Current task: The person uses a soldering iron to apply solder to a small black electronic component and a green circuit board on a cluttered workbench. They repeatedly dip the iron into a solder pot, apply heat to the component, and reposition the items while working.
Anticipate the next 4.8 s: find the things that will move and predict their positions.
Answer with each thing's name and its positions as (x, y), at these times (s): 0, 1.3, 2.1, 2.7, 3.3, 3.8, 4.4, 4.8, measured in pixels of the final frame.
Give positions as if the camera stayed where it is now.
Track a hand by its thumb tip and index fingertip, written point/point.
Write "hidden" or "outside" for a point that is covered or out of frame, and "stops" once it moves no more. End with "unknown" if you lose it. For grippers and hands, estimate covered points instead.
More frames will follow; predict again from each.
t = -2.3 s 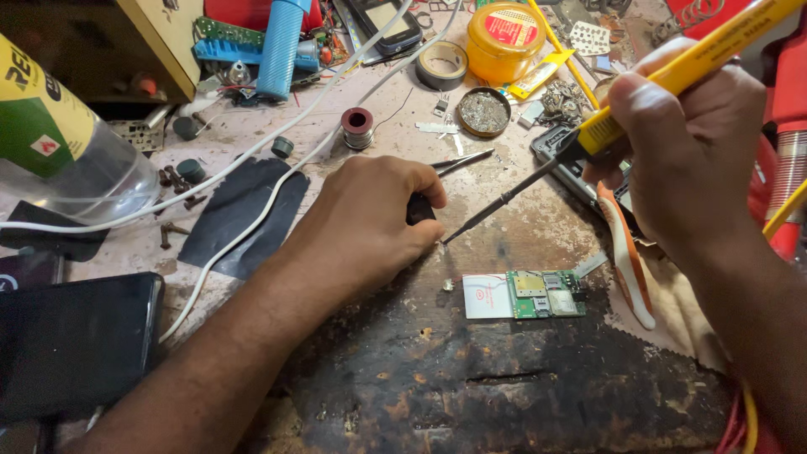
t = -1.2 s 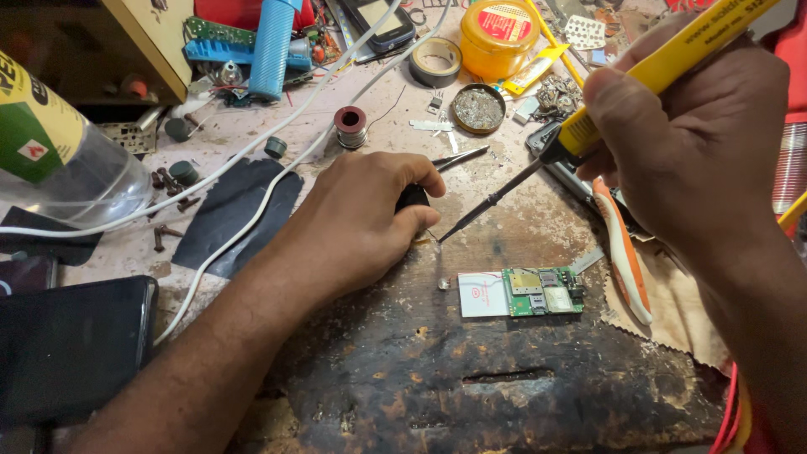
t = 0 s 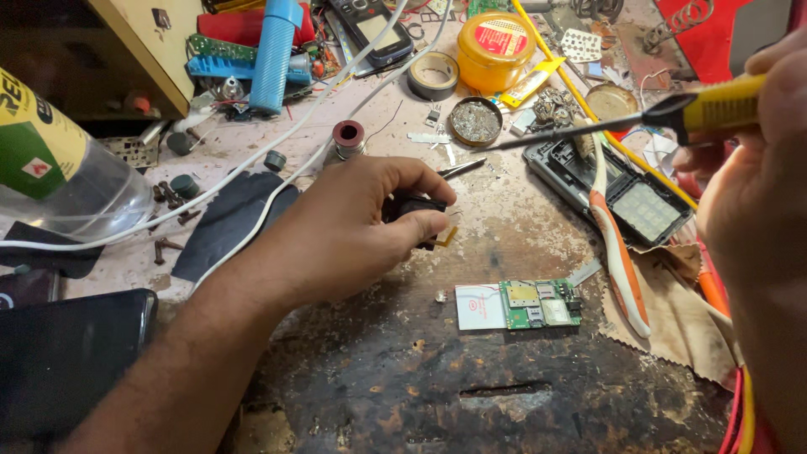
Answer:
yellow soldering iron: (712, 111) (693, 44) (505, 54) (611, 76) (597, 88) (581, 110) (579, 144) (573, 140)
round metal solder tin: (475, 121) (475, 121) (482, 129) (495, 170) (484, 196) (481, 201) (476, 198) (474, 197)
small black oval speaker: (419, 206) (390, 180) (419, 175) (408, 170) (415, 190) (416, 195) stops
left hand: (444, 224)/(443, 210) (423, 178)/(424, 172) (444, 180)/(438, 175) (448, 176)/(440, 171) (443, 189)/(439, 176) (444, 203)/(434, 190) (442, 205)/(420, 156) (441, 202)/(424, 171)
right hand: (726, 78)/(709, 95) (697, 58)/(689, 34) (498, 149)/(484, 95) (500, 215)/(544, 115) (492, 246)/(578, 130) (487, 249)/(523, 160) (487, 261)/(521, 205) (488, 257)/(516, 202)

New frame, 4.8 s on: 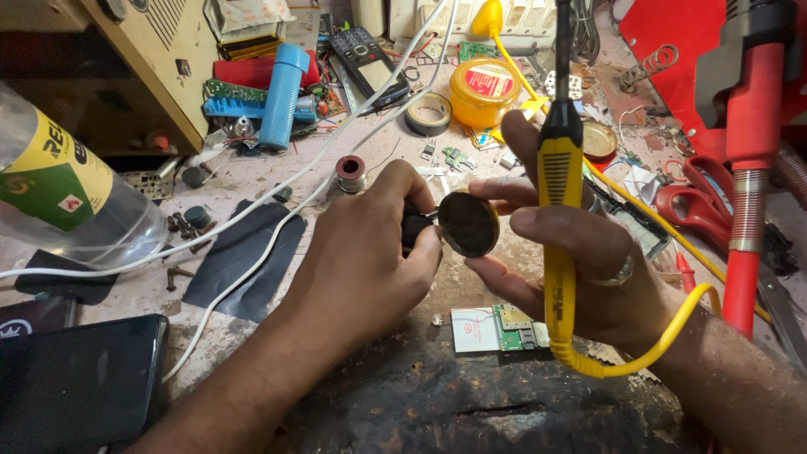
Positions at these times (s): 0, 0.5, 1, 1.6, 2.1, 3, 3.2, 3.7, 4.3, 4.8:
yellow soldering iron: (559, 172) (567, 124) (550, 129) (524, 148) (528, 143) (514, 151) (514, 151) (535, 140) (619, 116) (588, 111)
round metal solder tin: (468, 224) (471, 245) (474, 266) (464, 281) (468, 277) (463, 280) (464, 279) (496, 236) stops
small black oval speaker: (415, 227) (418, 224) (432, 240) (436, 253) (434, 250) (435, 254) (436, 253) (406, 231) (405, 253) (405, 247)
left hand: (438, 229)/(421, 200) (435, 235)/(415, 175) (431, 258)/(431, 190) (432, 267)/(432, 203) (434, 263)/(430, 202) (433, 269)/(431, 210) (434, 267)/(432, 207) (435, 249)/(418, 220) (418, 276)/(418, 257) (424, 265)/(418, 249)
right hand: (484, 281)/(508, 229) (486, 279)/(553, 160) (505, 294)/(547, 153) (477, 315)/(513, 176) (481, 312)/(516, 172) (472, 312)/(505, 185) (473, 311)/(504, 186) (507, 259)/(515, 156) (656, 107)/(632, 110) (617, 92)/(590, 105)

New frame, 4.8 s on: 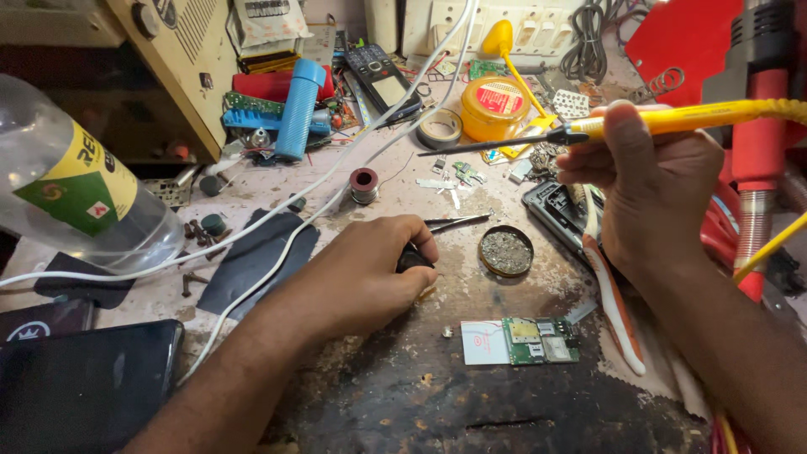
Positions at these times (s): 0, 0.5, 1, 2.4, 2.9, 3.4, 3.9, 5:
yellow soldering iron: (595, 129) (592, 125) (591, 126) (588, 126) (589, 127) (590, 127) (586, 127) (674, 144)
right hand: (624, 111)/(597, 123) (620, 109)/(594, 119) (623, 111)/(594, 120) (620, 112)/(590, 123) (619, 110)/(589, 122) (620, 111)/(590, 124) (617, 111)/(588, 123) (720, 124)/(688, 145)

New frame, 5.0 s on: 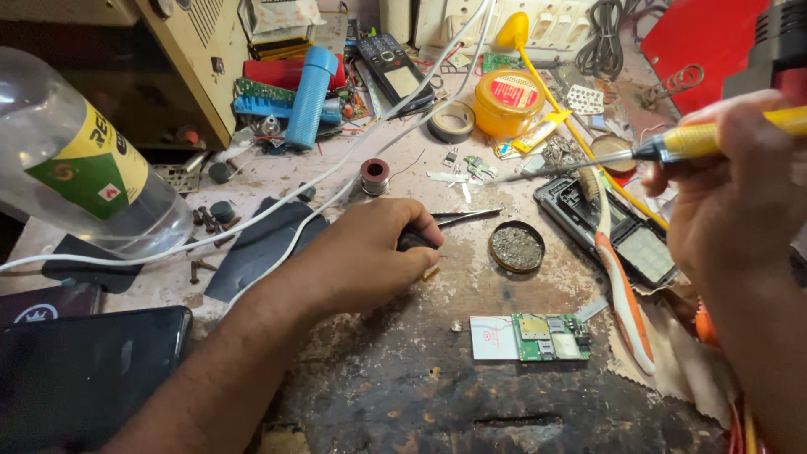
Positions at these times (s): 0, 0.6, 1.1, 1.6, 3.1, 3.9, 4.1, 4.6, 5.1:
yellow soldering iron: (688, 143) (616, 205) (603, 207) (603, 207) (604, 224) (603, 224) (602, 223) (600, 238) (597, 240)
small black oval speaker: (414, 240) (410, 249) (412, 250) (411, 249) (411, 256) stops
left hand: (434, 258)/(428, 245) (421, 262)/(412, 241) (419, 262)/(412, 242) (420, 262)/(413, 243) (421, 272)/(416, 262) stops
right hand: (737, 123)/(703, 145) (652, 174)/(638, 192) (635, 177)/(623, 192) (633, 177)/(621, 194) (633, 192)/(633, 210) (633, 191)/(633, 212) (631, 193)/(630, 210) (621, 211)/(634, 223) (617, 217)/(627, 221)

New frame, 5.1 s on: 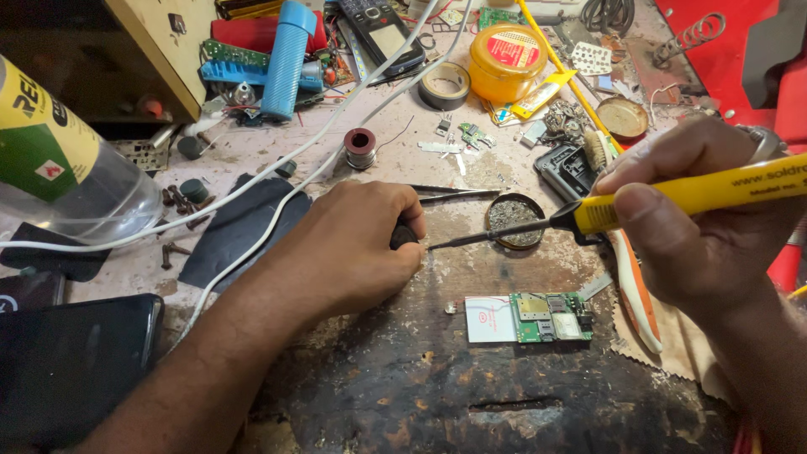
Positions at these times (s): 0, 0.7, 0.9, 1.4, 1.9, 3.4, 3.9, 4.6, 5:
yellow soldering iron: (601, 213) (608, 213) (609, 213) (607, 212) (613, 208) (604, 209) (605, 210) (697, 142) (690, 136)
small black oval speaker: (402, 236) (403, 236) (402, 235) (403, 235) (405, 236) (404, 236) (405, 236) (442, 250) (459, 267)
flat black panel with orange ribbon: hidden hidden hidden hidden hidden hidden hidden (433, 259) (455, 283)
left hand: (410, 251)/(408, 241) (413, 252)/(408, 240) (413, 252)/(408, 240) (413, 251)/(408, 241) (414, 250)/(410, 241) (414, 252)/(409, 241) (415, 251)/(409, 240) (459, 290)/(460, 249) (471, 314)/(477, 258)
right hand: (623, 188)/(634, 192) (637, 181)/(640, 195) (642, 184)/(645, 196) (638, 181)/(648, 196) (640, 175)/(645, 193) (632, 177)/(646, 194) (634, 178)/(647, 195) (764, 123)/(729, 140) (762, 122)/(738, 129)

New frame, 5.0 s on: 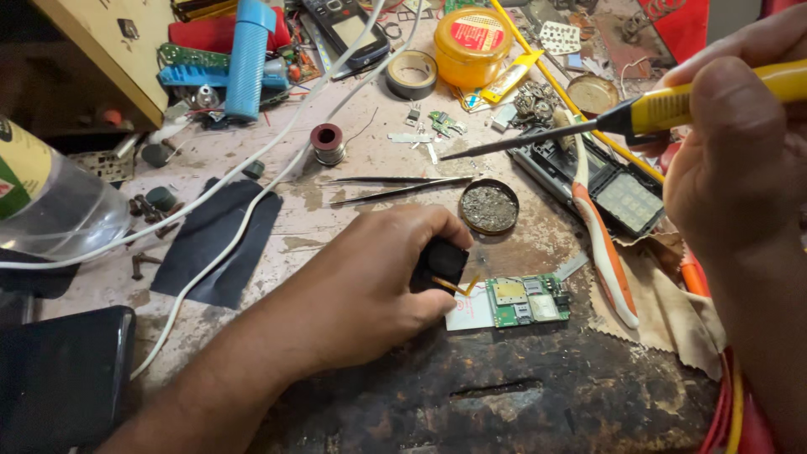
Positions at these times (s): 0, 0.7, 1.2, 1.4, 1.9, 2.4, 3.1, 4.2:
yellow soldering iron: (661, 110) (645, 117) (605, 385) outside outside (468, 284) (584, 232) outside
small black oval speaker: (443, 257) (383, 219) (398, 272) (398, 272) (397, 268) (378, 217) (416, 210) (449, 244)
flat black panel with orange ribbon: (434, 274) (375, 235) (424, 336) (424, 336) (424, 336) (418, 337) (399, 335) (399, 335)
green circuit board with white panel: (507, 303) (507, 303) (507, 303) (507, 303) (507, 303) (507, 303) (501, 301) (489, 305)
left hand: (455, 303)/(459, 247) (416, 255)/(395, 206) (402, 160)/(386, 189) (407, 189)/(381, 202) (402, 295)/(406, 251) (382, 238)/(369, 216) (441, 237)/(432, 184) (459, 270)/(468, 240)
right hand: (729, 90)/(708, 99) (709, 90)/(693, 96) (594, 452)/(585, 423) (584, 449)/(582, 418) (577, 450)/(589, 426) (423, 362)/(444, 312) (532, 294)/(563, 248) (797, 192)/(723, 201)

